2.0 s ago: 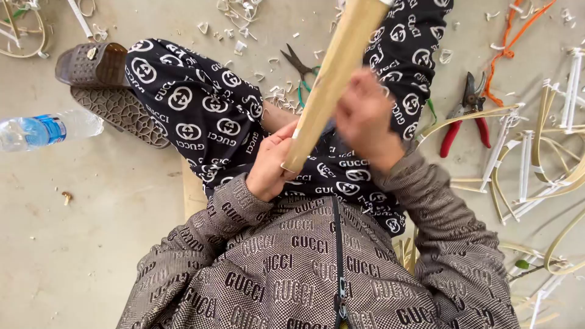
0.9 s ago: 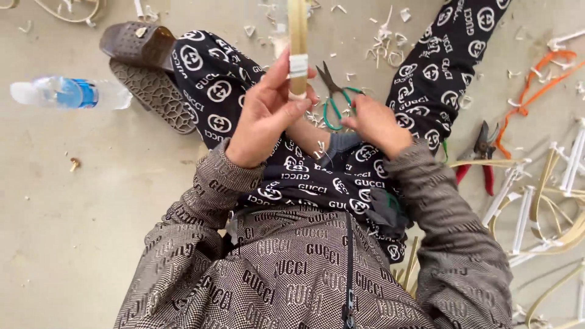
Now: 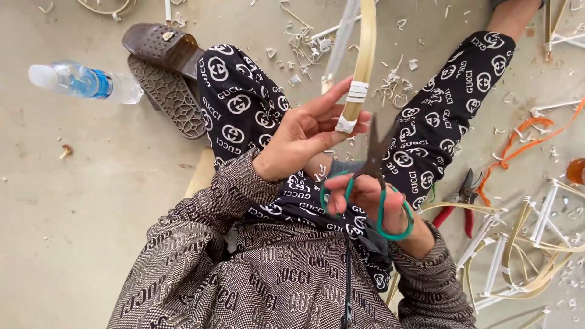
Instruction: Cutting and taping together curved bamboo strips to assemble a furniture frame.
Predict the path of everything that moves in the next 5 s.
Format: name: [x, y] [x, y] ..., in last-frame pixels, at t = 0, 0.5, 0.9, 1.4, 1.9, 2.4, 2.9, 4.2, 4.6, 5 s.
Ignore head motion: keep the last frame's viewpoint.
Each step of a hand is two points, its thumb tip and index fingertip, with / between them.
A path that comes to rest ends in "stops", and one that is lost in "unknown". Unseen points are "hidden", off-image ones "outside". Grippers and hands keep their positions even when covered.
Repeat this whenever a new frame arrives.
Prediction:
curved bamboo frame with white tape: [356, 64] [389, 81] [378, 74] [368, 71] [390, 142] [386, 146] [368, 174] hidden hidden hidden
curved bamboo frame with white tape: hidden hidden hidden hidden hidden hidden hidden hidden [541, 251] [521, 250]
green-handled scissors: [370, 178] [376, 177] [378, 175] [362, 126] [366, 131] [369, 135] stops
left hand: [342, 140]/[351, 78] [360, 164]/[376, 106] [343, 145]/[358, 88] [344, 104]/[350, 35] [363, 152]/[436, 71] [361, 145]/[424, 70] [372, 159]/[444, 92] [299, 68]/[302, 38] [219, 64]/[211, 41] [188, 58]/[179, 39]
right hand: [407, 197]/[330, 186] [415, 188]/[348, 195] [422, 192]/[342, 194] [357, 149]/[366, 139] [394, 158]/[401, 140] [416, 120]/[409, 110] [401, 171]/[387, 171] unknown

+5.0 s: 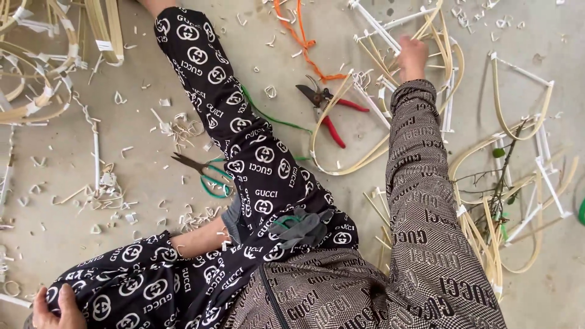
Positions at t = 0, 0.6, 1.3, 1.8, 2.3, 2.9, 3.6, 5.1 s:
curved bamboo frame with white tape: [402, 41] [329, 40] outside outside outside outside [17, 310] [109, 288]
green-handled scissors: [206, 171] [206, 171] [206, 171] [198, 164] [199, 156] [105, 323] [126, 301] [39, 292]
left hand: [68, 294]/[48, 294] [74, 242]/[68, 218] [90, 271]/[62, 255] [88, 273]/[65, 263] [83, 285]/[60, 280] [88, 282]/[59, 261] [118, 277]/[98, 262] [144, 261]/[145, 241]
right hand: [401, 35]/[405, 36] [332, 66]/[330, 49] [176, 162]/[175, 149] [217, 171]/[206, 150] [215, 164]/[212, 147] [132, 306]/[161, 288] [159, 273]/[174, 270] [158, 228]/[152, 224]

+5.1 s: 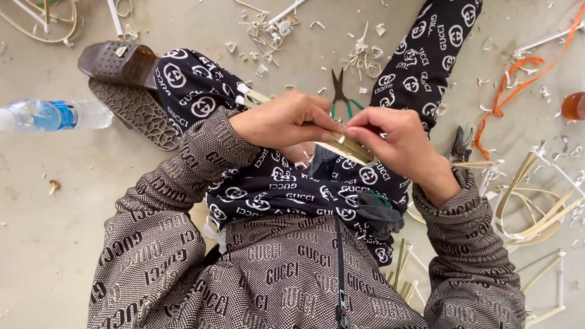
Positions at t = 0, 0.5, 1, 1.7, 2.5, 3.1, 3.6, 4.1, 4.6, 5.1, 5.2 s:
curved bamboo frame with white tape: [324, 135] [317, 115] [319, 126] [318, 163] [318, 151] [317, 145] [337, 157] [305, 160] [323, 157] [362, 142] [370, 142]
left hand: [328, 140]/[343, 130] [307, 125]/[318, 116] [292, 126]/[306, 115] [312, 183]/[312, 184] [334, 179]/[328, 183] [335, 164]/[327, 170] [312, 140]/[309, 152] [306, 174]/[298, 173] [312, 159]/[313, 155] [318, 145]/[337, 130] [329, 152]/[349, 141]
right hand: [350, 131]/[350, 124] [393, 84]/[389, 81] [363, 143]/[360, 140] [349, 186]/[349, 189] [352, 179]/[350, 183] [356, 167]/[355, 176] [373, 160]/[359, 161] [334, 177]/[331, 182] [346, 174]/[336, 169] [443, 142]/[412, 144] [455, 127]/[418, 133]

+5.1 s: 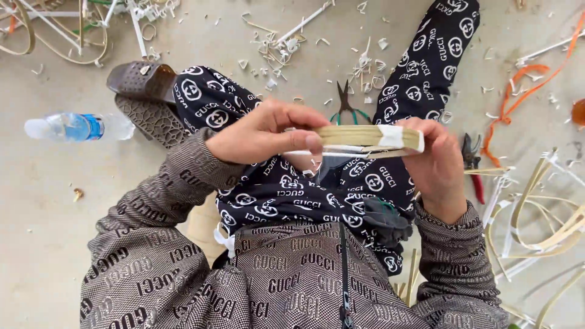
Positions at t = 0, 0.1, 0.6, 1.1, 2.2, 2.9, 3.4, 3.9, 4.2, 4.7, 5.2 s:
curved bamboo frame with white tape: [361, 140] [369, 140] [360, 129] [338, 98] [361, 105] [356, 111] [337, 119] [265, 189] [277, 213] [293, 235] [305, 228]
curved bamboo frame with white tape: [484, 187] [484, 187] [484, 187] [484, 187] [484, 187] [484, 187] [484, 187] [484, 187] [504, 180] [513, 208] [513, 208]
red-handled pruning shears: [472, 163] [472, 163] [472, 163] [472, 163] [472, 163] [472, 163] [472, 163] [472, 163] [472, 163] [457, 160] [444, 149]
left hand: [316, 141]/[336, 128] [327, 149]/[347, 139] [341, 155]/[363, 132] [300, 87]/[320, 69] [311, 78]/[326, 55] [349, 37]/outside [341, 29]/[351, 21] [316, 154]/[327, 146] [326, 164]/[337, 161] [343, 169]/[358, 161] [358, 161]/[374, 154]
right hand: [442, 140]/[412, 143] [454, 125]/[418, 132] [380, 160]/[400, 120] [400, 125]/[412, 83] [426, 111]/[414, 110] [363, 149]/[343, 154] [386, 170]/[361, 198] [486, 173]/[486, 169] [415, 170]/[418, 168] [431, 175]/[460, 170] [390, 189]/[401, 156]

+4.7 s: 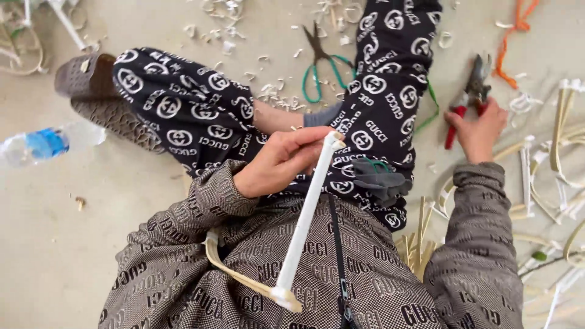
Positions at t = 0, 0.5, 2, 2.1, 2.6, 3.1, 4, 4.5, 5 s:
curved bamboo frame with white tape: [279, 233] [294, 220] [283, 124] [276, 103] [291, 204] [297, 215] [295, 198] [244, 101] [286, 79]
red-handled pruning shears: [473, 96] [389, 138] [410, 89] [415, 90] [357, 99] [372, 145] [379, 123] [444, 129] [446, 130]
left hand: [321, 150]/[338, 136] [339, 135]/[358, 122] [232, 49]/[236, 22] [205, 41]/[198, 0] [326, 135]/[334, 99] [335, 130]/[348, 111] [332, 118]/[343, 104] [250, 31]/[255, 31] [240, 45]/[233, 18]
right hand: [449, 114]/[485, 100] [386, 156]/[391, 115] [376, 118]/[377, 95] [375, 122]/[374, 89] [327, 130]/[329, 102] [368, 154]/[378, 119] [368, 124]/[377, 109] [435, 130]/[471, 108] [323, 130]/[334, 103]

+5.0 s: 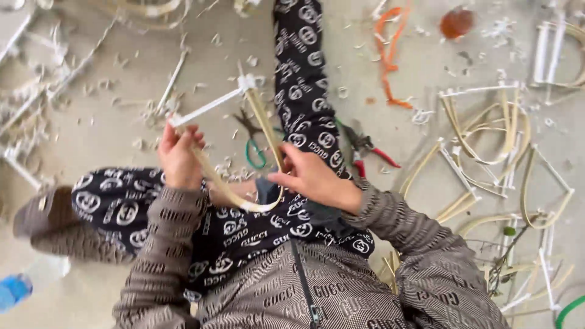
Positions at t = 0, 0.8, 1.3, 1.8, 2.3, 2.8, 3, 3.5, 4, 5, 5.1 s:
curved bamboo frame with white tape: [480, 123] [480, 123] [487, 106] [292, 123] [281, 118] [245, 115] [203, 109] [198, 127] [226, 123] [265, 138] [269, 131]
green-handled scissors: [251, 137] [251, 137] [251, 137] [251, 137] [251, 137] [251, 137] [251, 137] [272, 129] [275, 96] [265, 204] [263, 206]
left hand: [189, 131]/[178, 113] [120, 159]/[113, 146] [153, 169]/[146, 162] [234, 133]/[208, 98] [197, 132]/[178, 98] [152, 141]/[161, 110] [187, 166]/[173, 123] [167, 175]/[161, 143] [124, 163]/[108, 136] [247, 189]/[248, 161] [249, 194]/[251, 165]
right hand: [274, 177]/[277, 152] [424, 89]/[439, 76] [484, 120]/[486, 119] [351, 148]/[337, 150] [317, 120]/[306, 126] [290, 96]/[274, 109] [279, 123]/[285, 121] [278, 136]/[283, 121] [280, 111]/[270, 98] [309, 197]/[286, 217] [309, 202]/[281, 217]

